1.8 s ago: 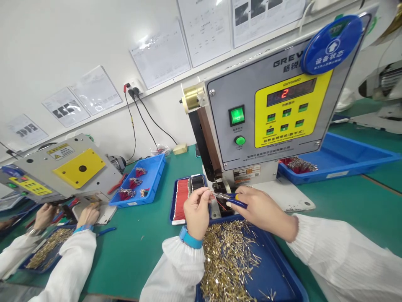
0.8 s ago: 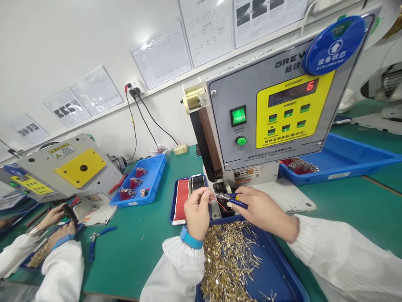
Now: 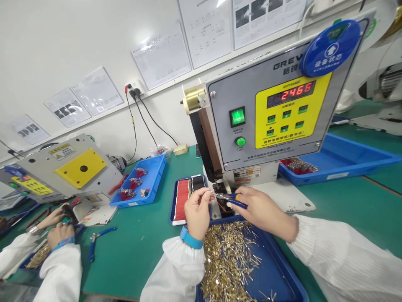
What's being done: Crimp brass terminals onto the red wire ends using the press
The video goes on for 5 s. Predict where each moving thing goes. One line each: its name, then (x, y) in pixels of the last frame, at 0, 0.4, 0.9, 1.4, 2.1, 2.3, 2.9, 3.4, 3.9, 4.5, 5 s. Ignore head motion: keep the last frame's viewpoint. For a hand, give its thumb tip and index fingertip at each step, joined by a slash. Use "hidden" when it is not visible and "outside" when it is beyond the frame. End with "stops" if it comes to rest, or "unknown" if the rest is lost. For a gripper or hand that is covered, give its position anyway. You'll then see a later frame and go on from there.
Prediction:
blue-handled pliers: (232, 199) (232, 199) (232, 199) (232, 200) (232, 199) (231, 200) (318, 216) (358, 233) stops
red wire with brass terminal: (212, 195) (212, 195) (212, 196) (212, 196) (212, 195) (212, 195) (220, 200) (226, 203) (226, 197) (219, 189) (216, 187)
left hand: (209, 191)/(210, 190) (208, 190)/(209, 190) (209, 190)/(210, 190) (208, 190)/(210, 190) (208, 191)/(209, 191) (207, 190)/(209, 190) (217, 196)/(218, 200) (222, 200)/(222, 204) (198, 182)/(202, 184) (198, 184)/(202, 186) (204, 184)/(207, 185)
right hand: (230, 202)/(235, 204) (230, 202)/(234, 204) (231, 202)/(235, 205) (230, 202)/(235, 206) (229, 202)/(235, 207) (230, 202)/(233, 204) (321, 221)/(336, 227) (238, 206)/(234, 204) (229, 198)/(226, 194) (221, 184)/(223, 187) (220, 182)/(223, 184)

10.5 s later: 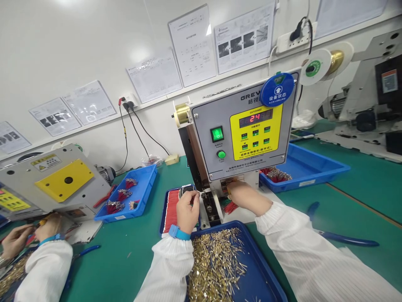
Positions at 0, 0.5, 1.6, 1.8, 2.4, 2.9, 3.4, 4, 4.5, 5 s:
brass terminal: hidden hidden hidden hidden (209, 239) (207, 195) (207, 191) stops
left hand: (197, 194)/(200, 195) (197, 195)/(200, 196) (168, 202)/(173, 203) (168, 202)/(173, 203) (170, 200)/(174, 202) (169, 199)/(173, 201) (185, 198)/(189, 199) (187, 205)/(191, 206) (188, 206)/(192, 207) (186, 202)/(190, 203)
right hand: (233, 193)/(229, 193) (223, 215)/(225, 213) (222, 240)/(221, 244) (219, 240)/(219, 242) (214, 244)/(217, 240) (211, 196)/(214, 198) (209, 194)/(216, 198) (210, 197)/(215, 197) (208, 195)/(212, 195) (208, 193)/(212, 195)

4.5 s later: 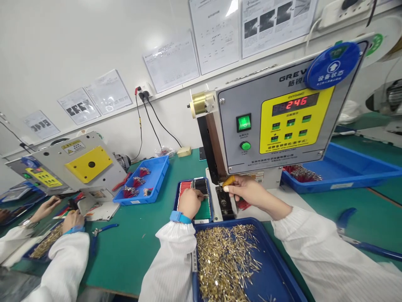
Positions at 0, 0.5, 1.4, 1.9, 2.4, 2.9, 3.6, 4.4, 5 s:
left hand: (200, 197)/(204, 198) (198, 193)/(202, 195) (198, 190)/(201, 191) (199, 188)/(201, 190) (209, 186)/(214, 186) stops

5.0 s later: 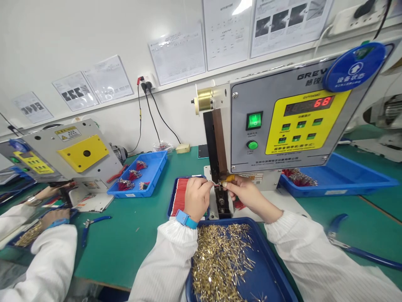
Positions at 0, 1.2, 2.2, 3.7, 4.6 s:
left hand: (209, 185)/(214, 185) (209, 185)/(213, 187) (209, 184)/(212, 186) (195, 193)/(199, 197) (196, 186)/(198, 189)
right hand: (223, 182)/(226, 184) (224, 182)/(226, 186) (239, 182)/(238, 184) (227, 232)/(228, 238) (218, 233)/(221, 230)

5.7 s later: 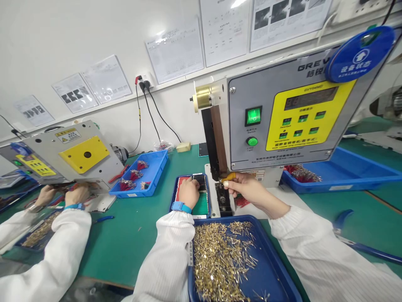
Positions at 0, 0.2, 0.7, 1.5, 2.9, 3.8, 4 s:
left hand: (195, 185)/(198, 188) (196, 184)/(199, 186) (208, 182)/(213, 182) stops

